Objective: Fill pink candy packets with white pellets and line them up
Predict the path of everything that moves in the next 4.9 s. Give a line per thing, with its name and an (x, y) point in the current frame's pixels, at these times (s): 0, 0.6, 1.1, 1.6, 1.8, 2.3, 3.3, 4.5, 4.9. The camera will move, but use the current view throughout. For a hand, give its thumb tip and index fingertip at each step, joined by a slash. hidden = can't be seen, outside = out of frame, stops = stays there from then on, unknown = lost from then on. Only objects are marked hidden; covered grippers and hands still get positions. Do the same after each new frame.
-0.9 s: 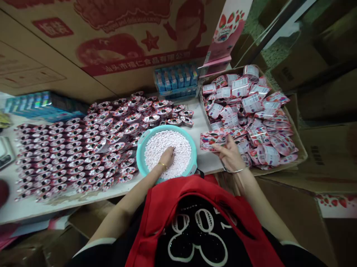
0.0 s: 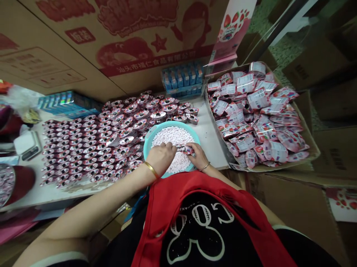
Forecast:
narrow metal scoop: (176, 148) (176, 152) (175, 155) (175, 149) (179, 147) (163, 140) (148, 159) (154, 148) (166, 154)
pink candy packet: (186, 150) (196, 139) (199, 142) (185, 149) (185, 148) (193, 137) hidden hidden hidden
left hand: (172, 150)/(172, 153) (174, 148)/(177, 147) (169, 158)/(171, 152) (167, 152)/(168, 152) (172, 151)/(176, 148) (157, 148)/(161, 141) (149, 164)/(145, 165) (156, 153)/(152, 152) (161, 156)/(163, 157)
right hand: (189, 153)/(186, 145) (193, 144)/(198, 138) (196, 146)/(200, 140) (188, 152)/(184, 145) (187, 152)/(184, 145) (193, 140)/(193, 132) (193, 137)/(194, 133) (208, 142)/(207, 140) (228, 132)/(226, 119)

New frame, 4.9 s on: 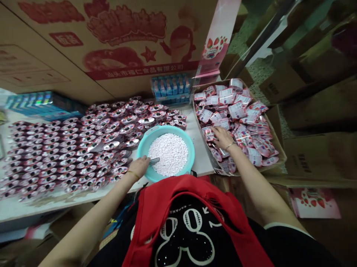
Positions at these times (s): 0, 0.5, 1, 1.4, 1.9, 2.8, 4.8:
narrow metal scoop: (153, 161) (167, 155) (167, 156) (165, 154) (165, 149) (166, 153) (157, 154)
pink candy packet: (210, 134) (195, 152) (190, 150) (181, 149) (179, 150) (183, 148) hidden
left hand: (147, 163)/(150, 164) (167, 157)/(169, 154) (158, 160)/(161, 154) (158, 158)/(161, 154) (156, 152)/(157, 152) (159, 155)/(161, 152) (154, 157)/(156, 156)
right hand: (212, 139)/(210, 127) (199, 151)/(194, 144) (187, 151)/(190, 143) (181, 146)/(182, 145) (184, 146)/(185, 146) (190, 147)/(191, 146) unknown

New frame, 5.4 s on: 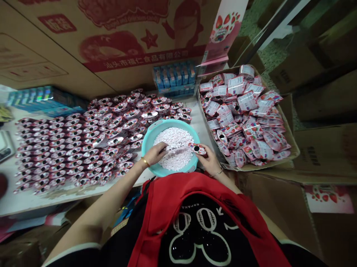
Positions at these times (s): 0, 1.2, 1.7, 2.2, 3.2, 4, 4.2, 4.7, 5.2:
narrow metal scoop: (174, 151) (176, 143) (175, 151) (179, 149) (124, 145) (161, 158) (169, 154) (176, 151) (180, 150)
pink candy packet: (197, 149) (204, 146) (196, 146) (186, 150) hidden hidden hidden hidden hidden
pink candy packet: hidden hidden hidden hidden (222, 145) (208, 149) (208, 153) (199, 148) (186, 149)
left hand: (168, 152)/(170, 148) (174, 147)/(178, 144) (168, 151)/(171, 147) (171, 151)/(173, 153) (132, 154)/(126, 151) (158, 159)/(159, 158) (170, 155)/(171, 153) (170, 152)/(171, 148) (171, 150)/(172, 151)
right hand: (196, 154)/(197, 145) (202, 150)/(204, 141) (196, 150)/(196, 142) (188, 154)/(184, 145) (221, 150)/(221, 139) (207, 157)/(210, 143) (204, 159)/(207, 149) (198, 152)/(200, 146) (188, 153)/(186, 146)

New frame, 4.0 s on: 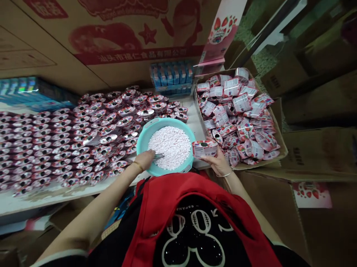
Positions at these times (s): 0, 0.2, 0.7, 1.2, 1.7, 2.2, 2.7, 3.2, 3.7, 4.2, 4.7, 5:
narrow metal scoop: (157, 156) (165, 153) (173, 150) (177, 148) (163, 143) (172, 149) (174, 147) (166, 156) (124, 154) (151, 150) (171, 151) (171, 153)
pink candy packet: (205, 148) (204, 152) (196, 147) (183, 148) (195, 143) (196, 143) (182, 148) (165, 163) (128, 154) hidden hidden hidden
pink candy packet: (217, 136) (217, 136) (217, 136) (217, 136) (217, 136) (217, 136) (217, 136) (217, 136) (221, 135) (224, 133) (206, 144) (196, 146)
left hand: (154, 158)/(155, 157) (166, 154)/(167, 152) (166, 151)/(168, 147) (168, 149)/(169, 150) (161, 146)/(163, 145) (163, 151)/(166, 146) (167, 148)/(168, 150) (161, 164)/(161, 157) (131, 159)/(125, 156) (145, 158)/(145, 153) (172, 154)/(173, 152) (163, 154)/(164, 150)
right hand: (204, 156)/(207, 142) (201, 158)/(204, 148) (194, 151)/(196, 145) (185, 152)/(183, 144) (192, 148)/(197, 142) (194, 148)/(198, 142) (185, 152)/(182, 144) (166, 164)/(163, 154) (206, 131)/(206, 128) (221, 135)/(225, 131) (207, 148)/(211, 142) (196, 151)/(196, 143)

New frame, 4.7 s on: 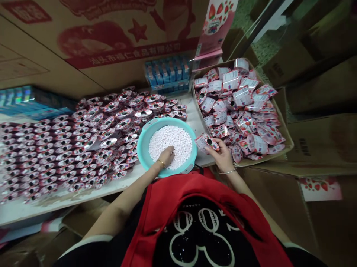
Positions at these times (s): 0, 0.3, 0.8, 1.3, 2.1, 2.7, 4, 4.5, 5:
narrow metal scoop: (172, 151) (172, 154) (171, 150) (165, 145) (169, 147) (163, 139) (168, 114) (169, 143) (172, 147)
pink candy packet: (207, 143) (196, 145) (180, 150) (193, 147) (181, 148) (175, 150) (180, 115) stops
pink candy packet: hidden hidden hidden hidden hidden hidden (204, 104) (212, 130) (196, 138)
left hand: (173, 154)/(175, 151) (164, 155)/(165, 151) (164, 152)/(165, 151) (162, 147)/(165, 145) (161, 151)/(163, 150) (162, 147)/(161, 147) (167, 122)/(166, 118) (168, 146)/(171, 145) (167, 149)/(169, 144)
right hand: (208, 147)/(211, 140) (197, 150)/(196, 142) (183, 154)/(178, 144) (194, 151)/(192, 143) (184, 153)/(179, 143) (179, 154)/(176, 146) (201, 108)/(206, 96) (207, 132)/(211, 125) (199, 137)/(196, 136)

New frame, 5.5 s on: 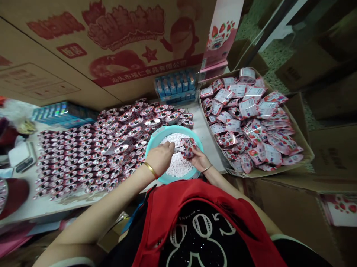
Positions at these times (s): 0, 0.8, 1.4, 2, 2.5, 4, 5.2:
narrow metal scoop: (178, 148) (177, 151) (178, 159) (184, 154) (179, 158) (181, 156) (170, 141)
pink candy packet: (188, 148) (206, 148) (201, 151) (192, 154) (177, 164) hidden hidden
pink candy packet: hidden hidden hidden hidden hidden (222, 143) (196, 150)
left hand: (171, 152)/(173, 150) (176, 154)/(180, 151) (170, 160)/(173, 155) (174, 156)/(179, 151) (176, 168)/(174, 160) (180, 158)/(182, 157) (166, 146)/(168, 143)
right hand: (191, 146)/(189, 143) (207, 154)/(209, 145) (199, 157)/(203, 150) (189, 158)/(191, 151) (176, 165)/(176, 156) (219, 150)/(224, 139) (198, 154)/(197, 147)

